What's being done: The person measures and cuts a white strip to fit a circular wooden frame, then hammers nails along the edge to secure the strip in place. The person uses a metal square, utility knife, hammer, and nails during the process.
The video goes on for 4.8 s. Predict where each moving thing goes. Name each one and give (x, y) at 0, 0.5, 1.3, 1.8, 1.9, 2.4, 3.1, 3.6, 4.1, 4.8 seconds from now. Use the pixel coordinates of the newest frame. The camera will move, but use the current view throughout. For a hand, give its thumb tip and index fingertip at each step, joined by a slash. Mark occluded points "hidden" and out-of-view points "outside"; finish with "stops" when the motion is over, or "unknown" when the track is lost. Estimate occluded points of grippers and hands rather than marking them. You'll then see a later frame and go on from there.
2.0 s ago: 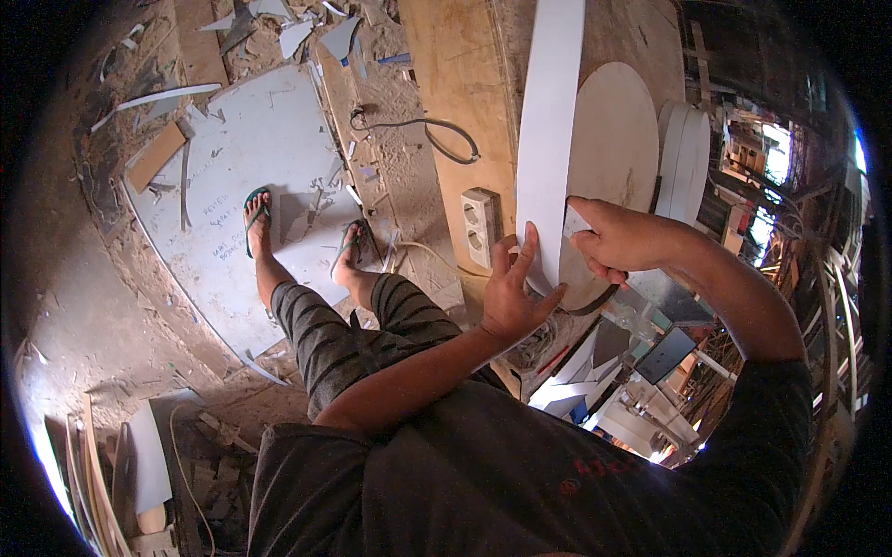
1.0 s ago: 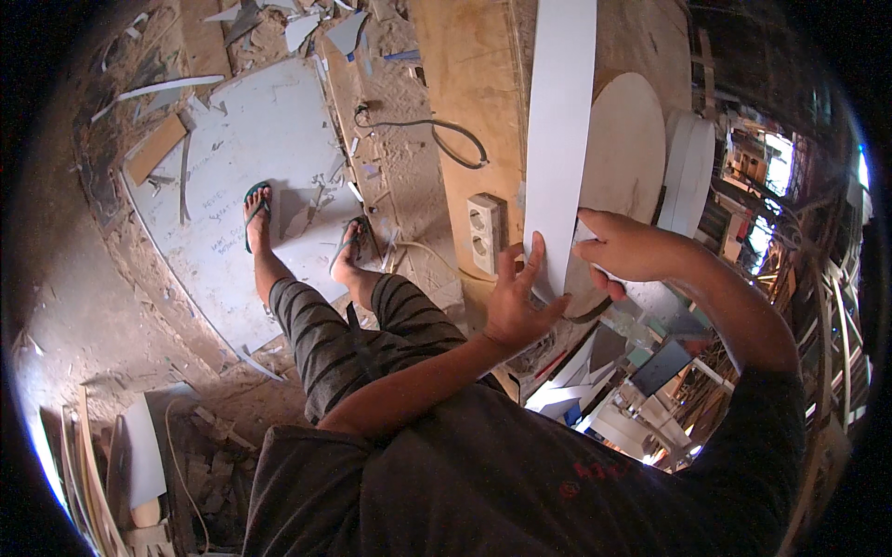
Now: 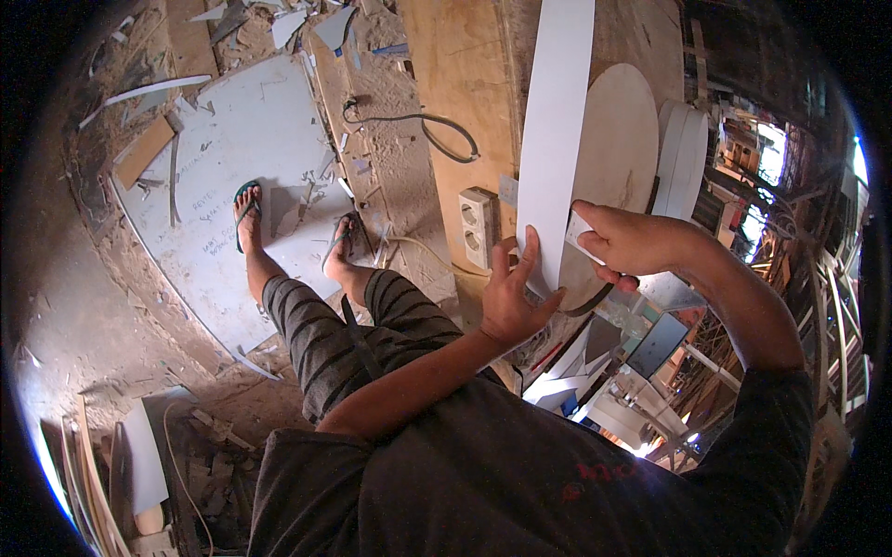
long white laminate strip: (555, 123) (552, 119) (555, 123) (556, 125) (554, 125) (557, 114) (545, 112) (559, 111) (557, 114) (537, 116)
metal try square: (583, 237) (575, 223) (581, 230) (598, 235) (596, 235) (610, 240) (623, 250) (600, 233) (588, 223) (577, 226)
right hand: (582, 238)/(565, 223) (570, 234)/(556, 220) (572, 250)/(572, 241) (584, 247)/(565, 229) (582, 245)/(565, 228) (562, 231)/(572, 230) (569, 230)/(585, 235) (583, 236)/(582, 235) (587, 238)/(573, 223) (585, 241)/(579, 223)

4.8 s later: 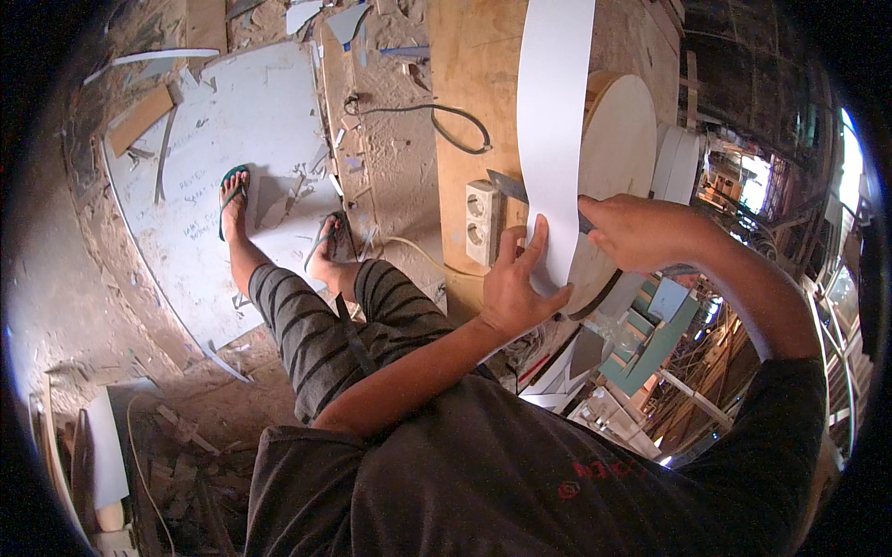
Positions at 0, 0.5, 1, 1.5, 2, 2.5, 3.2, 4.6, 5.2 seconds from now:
long white laminate strip: (552, 114) (541, 113) (545, 99) (497, 49) (444, 42) outside (707, 22) (570, 7) (500, 8)
metal try square: (585, 223) (586, 223) (644, 155) (596, 184) stops
left hand: (562, 290)/(540, 214) (564, 292)/(535, 214) (534, 202)/(466, 152) (521, 149)/(489, 117) (474, 142)/(472, 115) (493, 49)/(464, 39) outside/(518, 7) (588, 63)/(596, 63) (521, 15)/(533, 4)
right hand: (594, 237)/(587, 221) (594, 236)/(595, 225) (641, 187)/(634, 176) (543, 250)/(561, 229) (525, 249)/(536, 239) (537, 254)/(572, 230) (641, 244)/(620, 229) (484, 205)/(479, 204) (491, 161)/(485, 161)

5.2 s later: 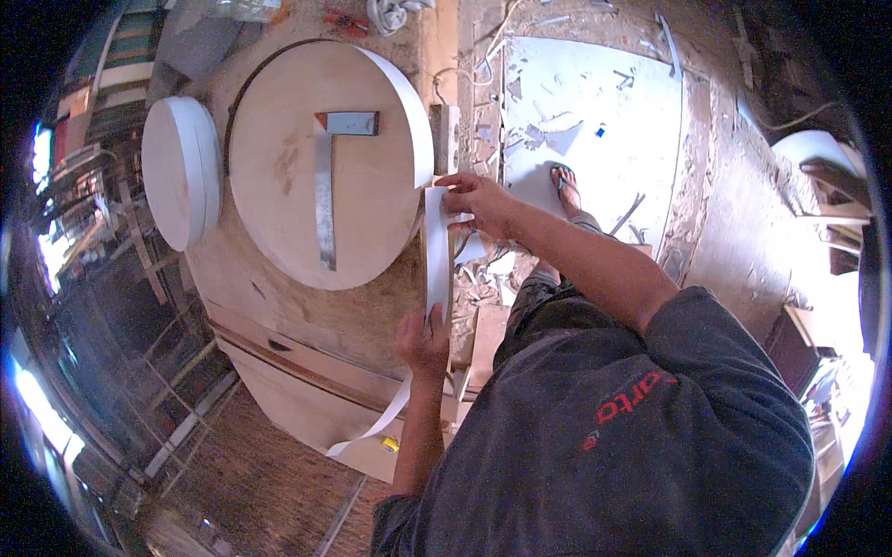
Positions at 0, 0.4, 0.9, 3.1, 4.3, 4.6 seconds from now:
long white laminate strip: (435, 306) (415, 301) (416, 300) (355, 386) stops
red utility knife: (346, 22) (346, 22) (346, 22) (346, 22) (353, 172) (366, 249)
left hand: (433, 310)/(428, 320) (420, 301)/(416, 312) (419, 303)/(413, 313) (348, 315)/(330, 325) (373, 217)/(387, 191) (379, 245)/(395, 217)
right hand: (440, 199)/(434, 188) (430, 194)/(424, 186) (432, 194)/(428, 187) (562, 153)/(565, 145) (387, 181)/(372, 154) (410, 246)/(403, 232)

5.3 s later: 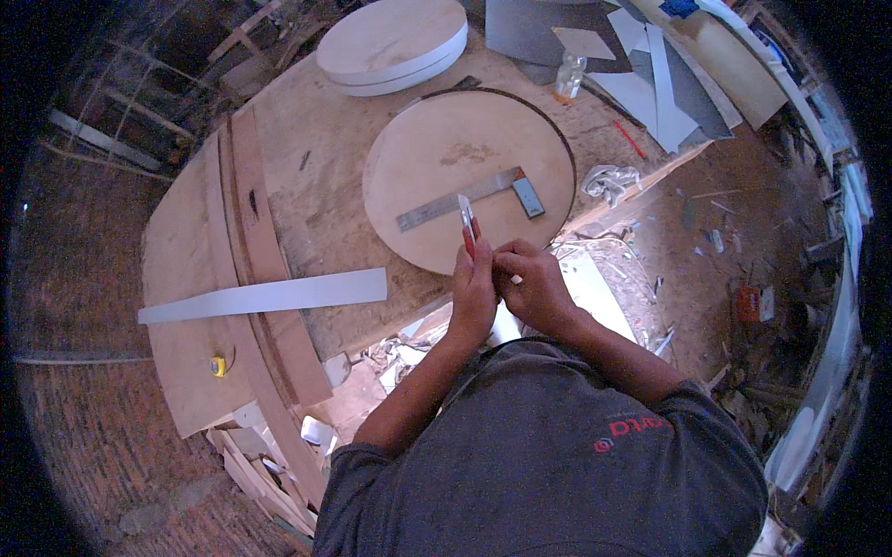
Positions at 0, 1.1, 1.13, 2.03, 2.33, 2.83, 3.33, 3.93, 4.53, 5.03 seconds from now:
red utility knife: (470, 233) (506, 243) (507, 245) (506, 217) (483, 253) (506, 352) (461, 353) (530, 325) (585, 300) (558, 258)
black-headed hammer: (613, 106) (613, 106) (613, 106) (613, 106) (600, 96) (593, 94) (652, 118) (590, 319) (607, 315) (578, 289)
left hand: (477, 237)/(490, 242) (503, 253)/(522, 259) (502, 253)/(520, 257) (493, 213)/(508, 221) (467, 261)/(475, 261) (507, 358)/(509, 353) (470, 358)/(461, 353) (542, 340)/(538, 333) (486, 292)/(485, 253) (473, 263)/(489, 235)
right hand: (498, 275)/(489, 262) (517, 272)/(515, 255) (517, 273)/(515, 255) (566, 195)/(568, 199) (606, 118)/(610, 111) (605, 100)/(612, 97) (646, 130)/(650, 141) (550, 349)/(550, 334) (573, 319)/(578, 313) (546, 276)/(552, 269)

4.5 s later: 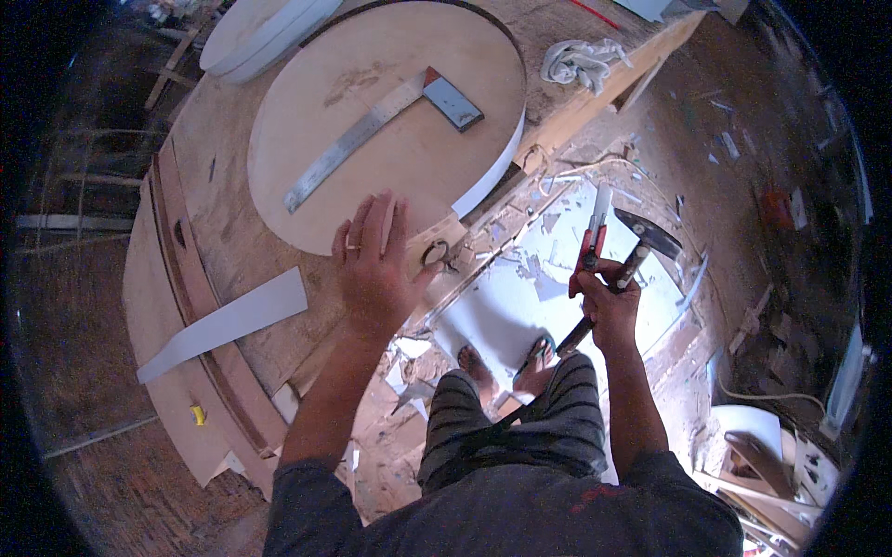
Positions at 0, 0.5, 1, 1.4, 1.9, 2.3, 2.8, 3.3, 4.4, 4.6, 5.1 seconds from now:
red utility knife: (592, 242) (539, 188) (498, 197) (475, 198) (474, 228) (469, 219) (471, 215) (463, 216) (448, 222) stops
black-headed hammer: (630, 262) (576, 231) (553, 242) (529, 239) (528, 264) (528, 248) (523, 234) (503, 232) (482, 238) stops
left hand: (432, 265)/(405, 207) (403, 226)/(402, 178) (414, 231)/(418, 195) (434, 228)/(425, 206) (495, 251)/(479, 238) (487, 235)/(434, 214) (490, 231)/(392, 218) (481, 232)/(393, 210) (463, 230)/(390, 207) stops
right hand: (580, 275)/(586, 264) (529, 219)/(535, 207) (497, 227)/(506, 219) (481, 224)/(489, 217) (478, 248)/(488, 245) (478, 241)/(485, 235) (478, 227)/(484, 222) (465, 229)/(473, 219) (453, 247)/(465, 229) (454, 252)/(468, 234) (467, 241)/(472, 237)

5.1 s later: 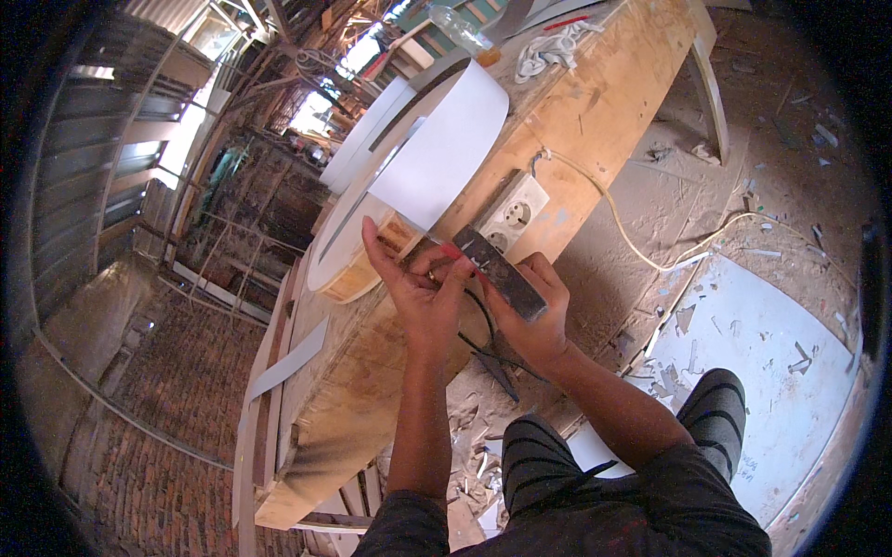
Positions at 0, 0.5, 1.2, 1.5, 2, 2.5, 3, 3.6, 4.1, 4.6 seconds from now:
red utility knife: (450, 251) (448, 253) (454, 257) (458, 260) (458, 261) (458, 261) (462, 263) (472, 255) stops
black-headed hammer: (502, 277) (501, 277) (572, 222) (575, 231) (564, 233) (549, 233) (501, 214) (507, 220) (497, 228) (494, 220)
left hand: (462, 261)/(362, 224) (460, 262)/(358, 225) (464, 256)/(364, 224) (464, 256)/(363, 224) (463, 256)/(364, 223) (466, 255)/(365, 224) (468, 258)/(367, 225) (481, 254)/(395, 213) stops
right hand: (492, 285)/(497, 279) (485, 288)/(491, 277) (572, 252)/(566, 232) (573, 262)/(571, 233) (564, 267)/(564, 244) (552, 266)/(563, 249) (537, 248)/(531, 212) (532, 237)/(508, 208) (533, 239)/(501, 214) (535, 232)/(516, 209)

